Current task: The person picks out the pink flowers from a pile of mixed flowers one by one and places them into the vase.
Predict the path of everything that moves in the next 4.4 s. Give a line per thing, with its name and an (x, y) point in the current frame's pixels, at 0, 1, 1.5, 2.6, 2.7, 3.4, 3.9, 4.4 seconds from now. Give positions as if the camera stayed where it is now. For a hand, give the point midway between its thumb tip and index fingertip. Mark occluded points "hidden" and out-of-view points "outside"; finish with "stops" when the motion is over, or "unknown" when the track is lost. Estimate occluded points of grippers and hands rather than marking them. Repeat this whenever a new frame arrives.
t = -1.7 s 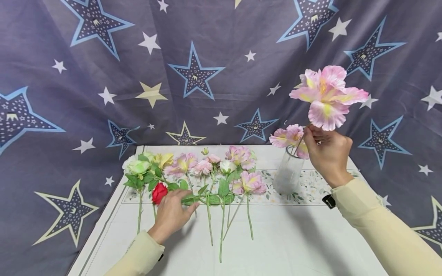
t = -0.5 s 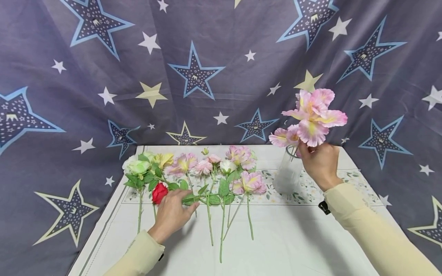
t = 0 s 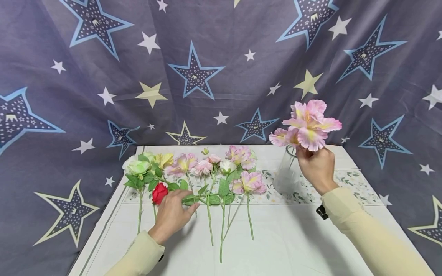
pink and yellow iris: (311, 126) (301, 141) (300, 147) stops
left hand: (191, 197) (191, 198) (191, 198) (192, 196) (192, 195) (190, 183) (187, 184) (186, 183)
right hand: (297, 151) (292, 158) (291, 168) (274, 191) (273, 193) (268, 202) stops

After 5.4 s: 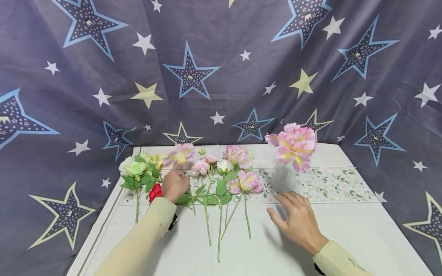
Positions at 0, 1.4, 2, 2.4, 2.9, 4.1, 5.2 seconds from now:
pink and yellow iris: (180, 156) (202, 140) (213, 143) (220, 146) (229, 153) (246, 163) (254, 150)
left hand: (180, 179) (200, 174) (210, 177) (219, 181) (228, 185) (244, 193) (234, 194)
right hand: (265, 202) (266, 200) (264, 198) (261, 197) (258, 195) (243, 196) (251, 182)

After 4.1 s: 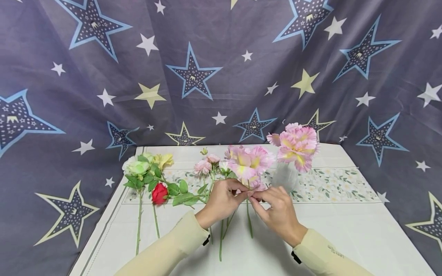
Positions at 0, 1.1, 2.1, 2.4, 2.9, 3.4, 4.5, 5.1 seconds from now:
pink and yellow iris: (248, 162) (256, 149) (284, 126) (308, 111) (326, 99) (313, 104) (296, 132) (294, 144)
left hand: (245, 192) (235, 193) (231, 192) stops
right hand: (245, 195) (253, 181) (275, 153) (288, 144) (298, 135) (295, 138) (290, 152) (294, 162)

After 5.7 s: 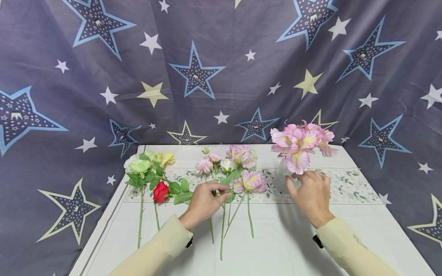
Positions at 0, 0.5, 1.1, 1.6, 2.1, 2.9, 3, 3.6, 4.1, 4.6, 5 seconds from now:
light pink peony sprig: (208, 165) (208, 165) (208, 165) (208, 165) (208, 164) (208, 164) (208, 164) (207, 160) (209, 145) (211, 128) (218, 122)
left hand: (225, 192) (212, 194) (201, 197) (202, 202) (202, 204) (200, 205) (200, 205) (197, 198) (198, 189) (205, 185) (216, 182)
right hand: (285, 177) (276, 185) (269, 194) (268, 199) (268, 199) (268, 199) (268, 199) (268, 199) (267, 199) (266, 198) (257, 196)

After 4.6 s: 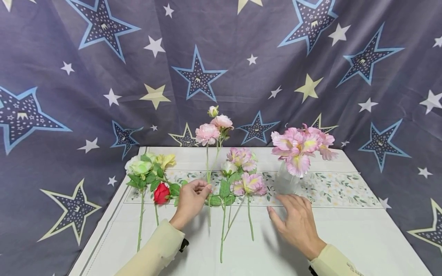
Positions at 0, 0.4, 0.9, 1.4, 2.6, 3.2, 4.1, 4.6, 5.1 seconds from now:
light pink peony sprig: (213, 130) (220, 124) (239, 125) (244, 129) (262, 137) (277, 133) (337, 116) (377, 97) (393, 83)
left hand: (206, 186) (217, 184) (232, 184) (238, 185) (241, 186) (224, 188) (207, 195) (206, 198) (205, 199)
right hand: (267, 200) (258, 198) (243, 194) (237, 192) (246, 191) (260, 189) (299, 180) (316, 164) (315, 147)

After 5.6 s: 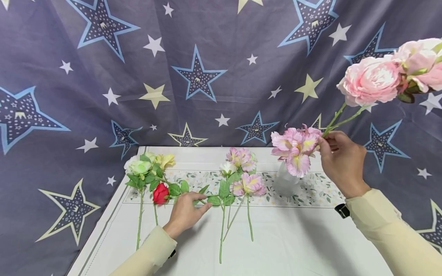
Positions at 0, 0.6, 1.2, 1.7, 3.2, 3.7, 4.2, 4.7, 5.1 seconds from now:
light pink peony sprig: (395, 76) (385, 92) (357, 117) (351, 116) (327, 144) stops
left hand: (204, 199) (203, 200) (204, 201) (206, 200) (206, 201) (207, 201) (212, 200) (221, 196) (225, 193)
right hand: (315, 137) (309, 142) (300, 152) (298, 155) (301, 171) (289, 186) (275, 196) (266, 204) (264, 207)

